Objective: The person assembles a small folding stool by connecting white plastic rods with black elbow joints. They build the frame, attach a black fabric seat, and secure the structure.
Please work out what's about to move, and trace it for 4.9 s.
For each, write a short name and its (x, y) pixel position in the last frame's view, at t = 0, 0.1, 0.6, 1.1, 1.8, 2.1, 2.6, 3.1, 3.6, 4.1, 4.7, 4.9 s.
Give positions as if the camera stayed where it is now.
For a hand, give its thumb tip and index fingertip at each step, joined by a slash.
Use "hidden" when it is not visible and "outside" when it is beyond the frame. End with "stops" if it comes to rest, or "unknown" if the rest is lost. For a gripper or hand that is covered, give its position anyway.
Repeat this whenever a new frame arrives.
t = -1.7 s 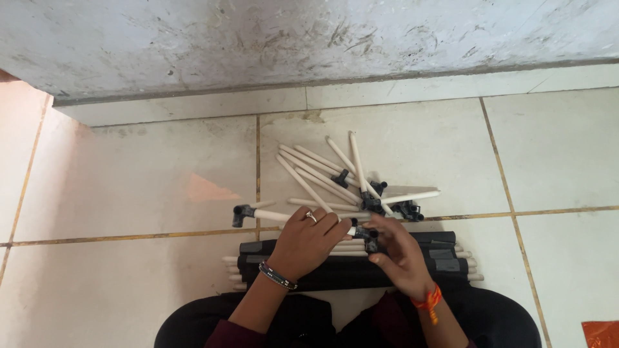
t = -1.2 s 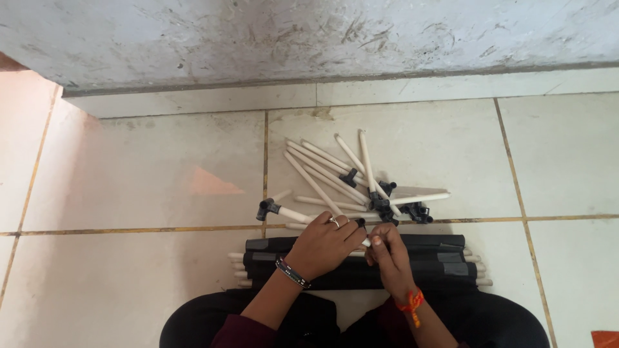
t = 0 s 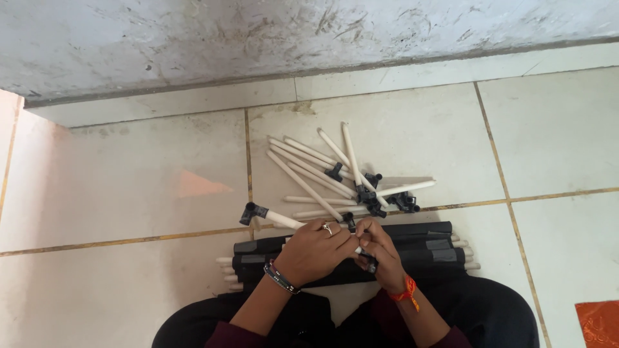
white rod frame with two black elbows: (308, 232) (308, 230) (311, 230) (335, 211) (324, 222) (300, 191) (275, 177) (270, 173) (273, 173) (276, 171) (253, 160) (250, 158)
white plastic rod: (283, 227) (283, 227) (283, 227) (283, 227) (283, 227) (283, 227) (295, 221) (293, 236) (299, 230) (305, 222) (358, 182) (356, 176)
left hand: (351, 248)/(346, 244) (355, 250)/(348, 245) (352, 247)/(350, 242) (287, 215)/(257, 190) (269, 192)/(277, 196) (241, 179)/(246, 180) (209, 177)/(221, 184) (205, 174)/(219, 185) (210, 174)/(222, 184) (214, 171)/(226, 181) (194, 176)/(208, 184) (194, 175)/(209, 184)
right hand: (365, 242)/(359, 235) (366, 242)/(361, 236) (367, 239)/(364, 235) (391, 226)/(385, 221) (370, 228)/(365, 226) (388, 209)/(362, 210) (333, 233)/(332, 223) (331, 235)/(334, 230) (338, 233)/(338, 226) (337, 233)/(341, 225) (383, 214)/(378, 217) (391, 209)/(381, 215)

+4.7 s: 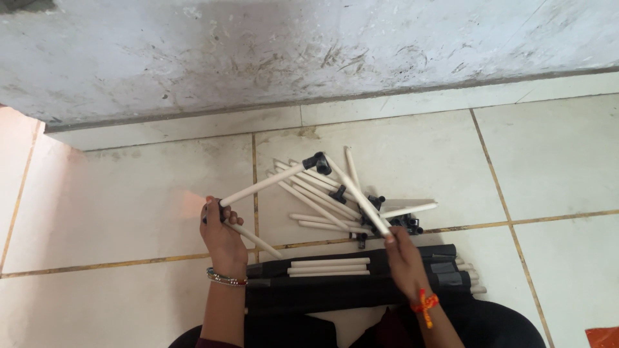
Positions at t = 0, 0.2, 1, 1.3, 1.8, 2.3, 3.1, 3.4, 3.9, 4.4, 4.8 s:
white rod frame with two black elbows: (263, 184) (260, 182) (278, 187) (276, 197) (306, 217) (333, 233) (336, 243) (330, 237) stops
white plastic rod: (368, 208) (369, 203) (366, 213) (365, 224) (363, 239) hidden hidden hidden hidden hidden hidden
left hand: (208, 199)/(220, 207) (207, 198)/(221, 207) (227, 195)/(237, 207) (223, 197)/(234, 202) (247, 199)/(246, 198) (260, 213)/(282, 214) (270, 216)/(284, 225) (271, 210)/(282, 218) (299, 218)/(295, 220) (311, 228)/(299, 228) (322, 238)/(299, 227)
right hand: (388, 236)/(383, 239) (395, 231)/(386, 237) (392, 231)/(374, 246) (386, 235)/(364, 246) (397, 237)/(359, 221) (405, 236)/(380, 235) (407, 251)/(382, 249) (397, 239)/(374, 241) stops

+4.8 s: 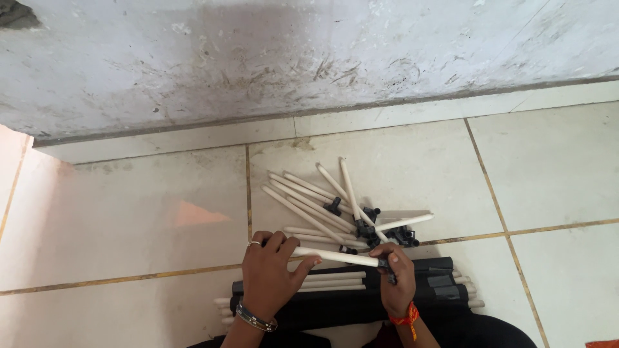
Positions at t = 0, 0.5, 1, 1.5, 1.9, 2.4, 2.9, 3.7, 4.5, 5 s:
white rod frame with two black elbows: (329, 256) (328, 254) (329, 252) (328, 248) (326, 245) (324, 247) (329, 248) (297, 220) (223, 197) (218, 193)
white plastic rod: hidden hidden hidden hidden hidden hidden hidden hidden (259, 179) (241, 171)
left hand: (319, 258)/(296, 246) (320, 256)/(296, 247) (318, 255)/(296, 245) (269, 230)/(279, 237) (272, 225)/(280, 234) (273, 227)/(278, 236) (281, 233)/(279, 229) (243, 230)/(240, 228) (199, 236)/(196, 237) (207, 232)/(202, 234)
right hand: (395, 251)/(374, 254) (393, 250)/(373, 244) (391, 244)/(369, 240) (398, 242)/(372, 241) (387, 240)/(367, 248) (382, 244)/(367, 254) (392, 243)/(372, 247) (372, 238)/(365, 235) (339, 260)/(341, 250) (340, 257)/(342, 249)

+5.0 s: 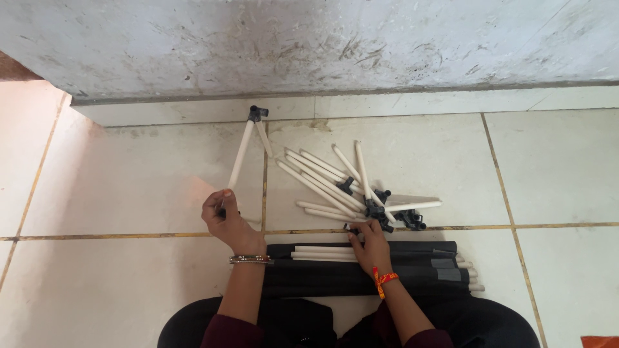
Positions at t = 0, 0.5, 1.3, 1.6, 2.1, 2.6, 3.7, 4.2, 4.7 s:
L-shaped white rod pair with black elbow: (363, 170) (363, 170) (363, 170) (363, 170) (363, 170) (360, 185) (401, 165) (427, 164) (446, 166)
left hand: (228, 193)/(222, 195) (222, 195)/(216, 193) (246, 189)/(235, 184) (245, 190)/(235, 185) (246, 188)/(227, 182) (246, 187)/(224, 181) (245, 185)/(231, 180) (246, 186)/(231, 181) (349, 228)/(350, 220)
right hand: (349, 234)/(351, 227) (350, 233)/(352, 227) (350, 231)/(353, 222) (357, 228)/(360, 219) (366, 225)/(380, 205) (364, 225)/(374, 213) (428, 218)/(416, 209) (438, 218)/(431, 208) (430, 221)/(432, 210)

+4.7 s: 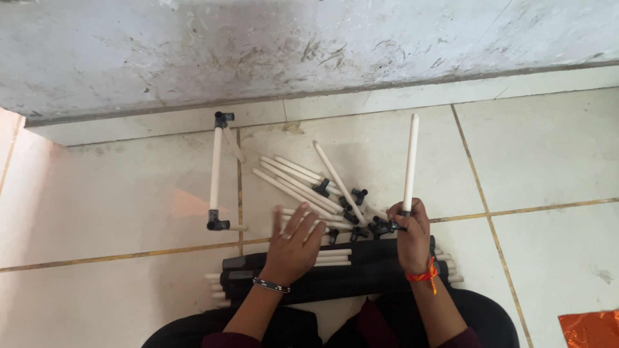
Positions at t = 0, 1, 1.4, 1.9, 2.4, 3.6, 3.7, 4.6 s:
L-shaped white rod pair with black elbow: (411, 162) (392, 160) (394, 159) (357, 189) (372, 170) (346, 209) (343, 219) (347, 220)
white plastic rod: (311, 215) (309, 229) (315, 227) (303, 199) (296, 205) (266, 218) (268, 215) (286, 209)
black elbow joint: (321, 188) (321, 188) (321, 188) (321, 188) (321, 188) (286, 213) (286, 205) (299, 202)
left hand: (321, 232)/(321, 224) (293, 231)/(296, 222) (304, 229)/(302, 225) (294, 204)/(299, 214) (292, 214)/(287, 207) (275, 206)/(286, 202) (275, 199)/(284, 196) (299, 200)/(303, 190)
right hand: (400, 218)/(401, 207) (392, 204)/(394, 206) (413, 191)/(392, 199) (396, 208)/(374, 215) (392, 203)/(390, 197) (381, 223)/(377, 216) (374, 229)/(371, 219) (372, 233)/(372, 225)

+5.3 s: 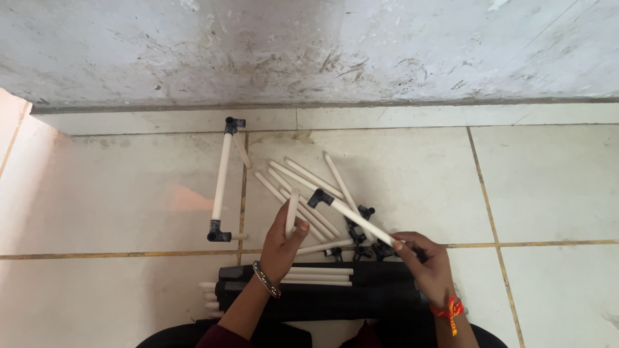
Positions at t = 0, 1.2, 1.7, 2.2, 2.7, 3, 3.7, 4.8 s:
L-shaped white rod pair with black elbow: (365, 223) (386, 239) (410, 261) (430, 320) (447, 290) (439, 284) (423, 258) (408, 251)
white plastic rod: (291, 215) (310, 228) (343, 256) (353, 295) (432, 194) (437, 189) (424, 211) (417, 237)
black elbow joint: (319, 198) (335, 219) (382, 254) (420, 304) (494, 239) (493, 224) (460, 207) (460, 213)
left hand: (307, 220)/(297, 194) (309, 230)/(316, 215) (337, 259)/(350, 243) (362, 307)/(377, 290) (358, 278)/(356, 246) (385, 330)/(401, 287) (392, 322)/(397, 277) (349, 287)/(370, 264)
right hand: (396, 245)/(391, 236) (420, 250)/(405, 250) (403, 260)/(397, 224) (447, 288)/(410, 289) (521, 246)/(496, 220) (516, 235)/(504, 214) (460, 212)/(460, 201) (471, 215)/(444, 226)

